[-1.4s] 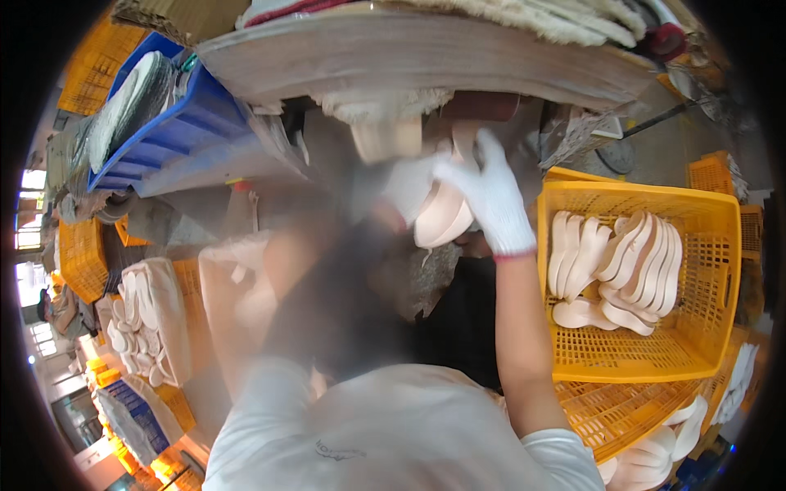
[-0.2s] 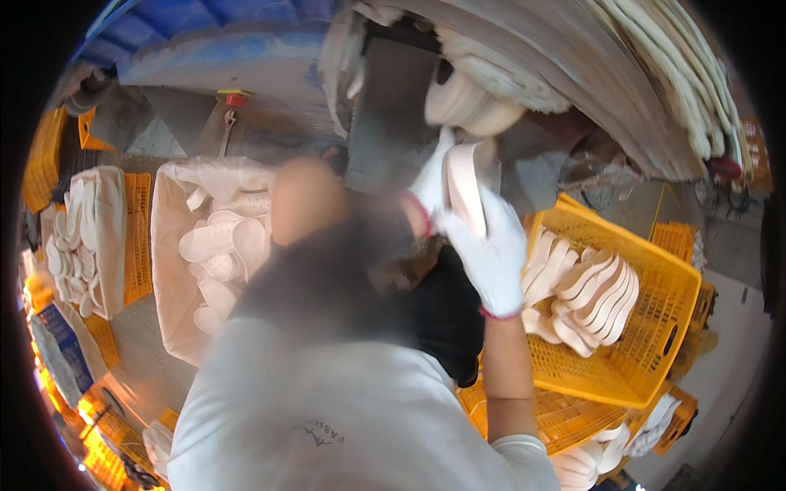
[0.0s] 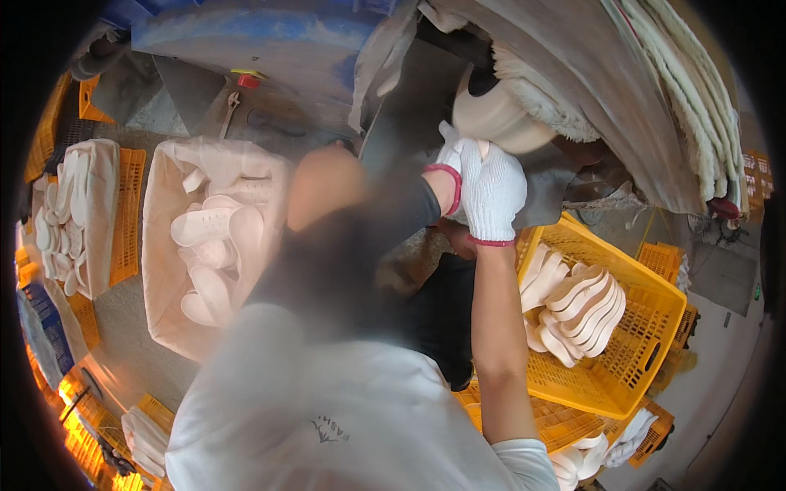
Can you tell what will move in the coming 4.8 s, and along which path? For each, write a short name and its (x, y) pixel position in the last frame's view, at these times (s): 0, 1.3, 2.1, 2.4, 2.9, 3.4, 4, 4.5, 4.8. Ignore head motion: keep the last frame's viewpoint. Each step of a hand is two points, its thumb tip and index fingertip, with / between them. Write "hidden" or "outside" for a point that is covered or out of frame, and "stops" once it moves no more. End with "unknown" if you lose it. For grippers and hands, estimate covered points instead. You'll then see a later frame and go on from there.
pale pink shoe sole: (481, 152) (492, 162) (471, 160) (455, 215) (441, 197) (471, 165) (464, 232) (477, 224) (470, 220)
left hand: (479, 150)/(495, 164) (477, 147)/(483, 141) (455, 128)/(464, 130) (434, 123)/(465, 133) (433, 140)/(461, 150) (443, 114)/(469, 121) (418, 115)/(470, 145) (436, 116)/(464, 112) (437, 127)/(466, 129)
right hand: (465, 160)/(475, 161) (473, 193)/(487, 187) (450, 182)/(473, 160) (452, 143)/(452, 141) (443, 261)/(459, 232) (448, 194)/(468, 188) (466, 320)/(457, 280) (460, 277)/(482, 232) (449, 299)/(475, 257)

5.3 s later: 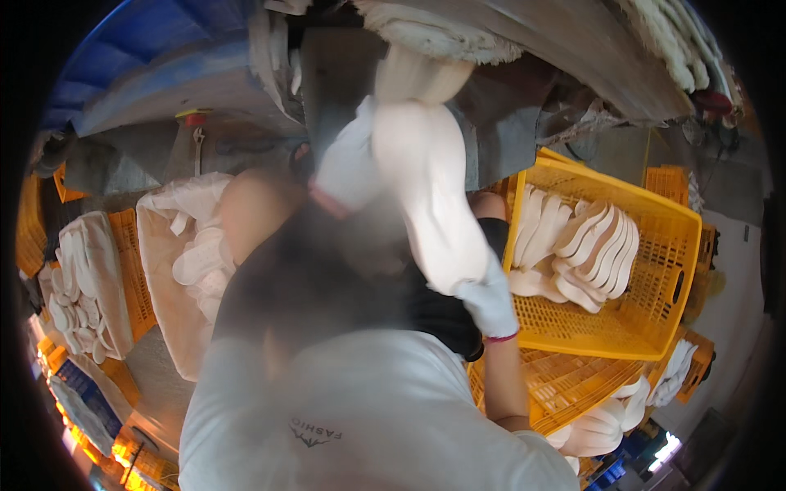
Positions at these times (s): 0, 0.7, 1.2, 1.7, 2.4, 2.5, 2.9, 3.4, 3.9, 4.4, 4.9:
pale pink shoe sole: (432, 196) (403, 195) (266, 219) hidden hidden hidden hidden hidden hidden hidden hidden
pale pink shoe sole: hidden hidden (606, 239) (589, 224) (545, 286) (505, 273) (539, 262) (539, 213) (447, 151) (507, 125) (441, 145)
pale pink perforated shoe sole: hidden hidden hidden (591, 225) (546, 247) (561, 250) (534, 251) stops
left hand: (360, 108)/(404, 111) (400, 125)/(409, 111) (303, 110)/(307, 101) (302, 170)/(289, 146) (480, 272)/(483, 258) (438, 249)/(445, 240) (437, 240)/(440, 225) (443, 114)/(462, 108) (426, 140)/(418, 116) (442, 100)/(453, 99) (381, 198)/(382, 186)
right hand: (463, 282)/(470, 232) (412, 218)/(417, 188) (403, 256)/(418, 222) (563, 233)/(575, 245) (558, 289)/(556, 284) (567, 281)/(574, 278) (549, 258)/(565, 235) (488, 275)/(540, 233) (464, 91)/(477, 96) (512, 142)/(532, 115) (455, 144)/(498, 100)

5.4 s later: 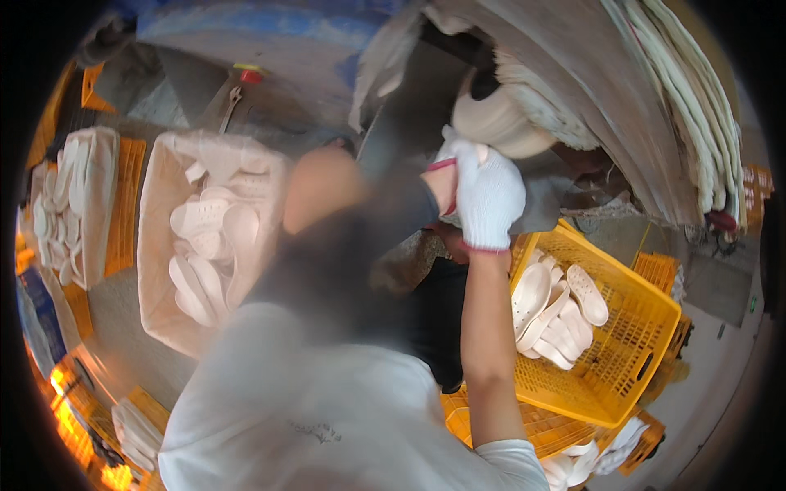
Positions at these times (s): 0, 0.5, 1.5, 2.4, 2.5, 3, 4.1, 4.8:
pale pink shoe sole: (479, 155) (472, 240) (456, 235) (477, 198) (476, 188) (449, 230) (464, 231) (477, 219)
left hand: (489, 154)/(511, 165) (458, 173)/(493, 209) (442, 187)/(435, 158) (483, 158)/(488, 164) (469, 144)/(478, 151) (437, 129)/(462, 136) (449, 180)/(482, 213) (436, 109)/(469, 115)
right hand: (460, 161)/(465, 155) (433, 331)/(457, 308) (411, 308)/(424, 293) (462, 208)/(476, 183) (447, 224)/(473, 198) (446, 150)/(448, 148) (425, 304)/(449, 281) (481, 262)/(487, 230)

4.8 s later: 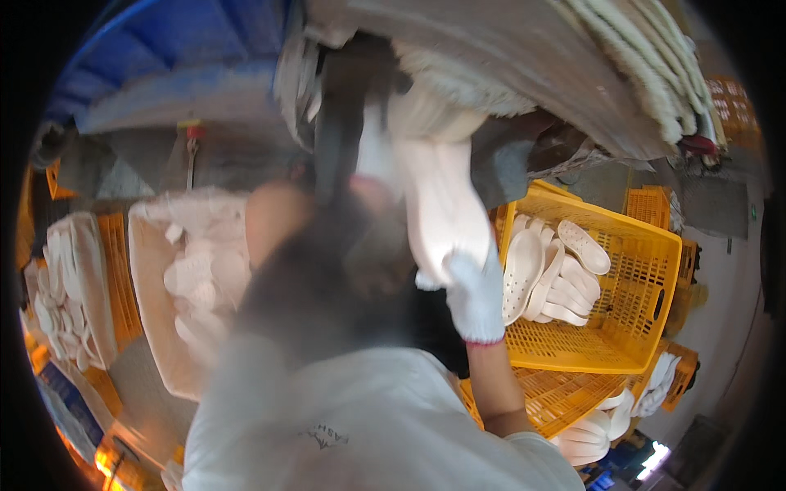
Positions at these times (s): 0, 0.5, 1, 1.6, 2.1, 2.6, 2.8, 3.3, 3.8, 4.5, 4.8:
pale pink shoe sole: (442, 209) (252, 294) hidden hidden hidden hidden hidden hidden hidden hidden hidden
stack of pale pink soles: (567, 292) (567, 292) (574, 294) (556, 326) (563, 295) (564, 286) (528, 283) hidden hidden hidden hidden
pale pink shoe sole: hidden hidden hidden hidden hidden hidden hidden (432, 241) (496, 164) (488, 148) (432, 158)
left hand: (376, 111)/(411, 106) (242, 215)/(241, 185) (310, 278)/(309, 227) (536, 322)/(545, 291) (549, 307)/(555, 275) (552, 304)/(554, 266) (512, 298)/(510, 268) (446, 281)/(448, 252) (457, 132)/(460, 112) (460, 153)/(453, 146) (372, 160)/(379, 147)
right hand: (450, 253)/(454, 218) (459, 307)/(483, 278) (544, 282)/(541, 279) (547, 362)/(548, 345) (539, 343)/(567, 325) (513, 343)/(547, 321) (477, 355)/(501, 309) (502, 306)/(499, 270) (484, 201)/(545, 179) (497, 190)/(528, 163) (505, 146)/(503, 135)

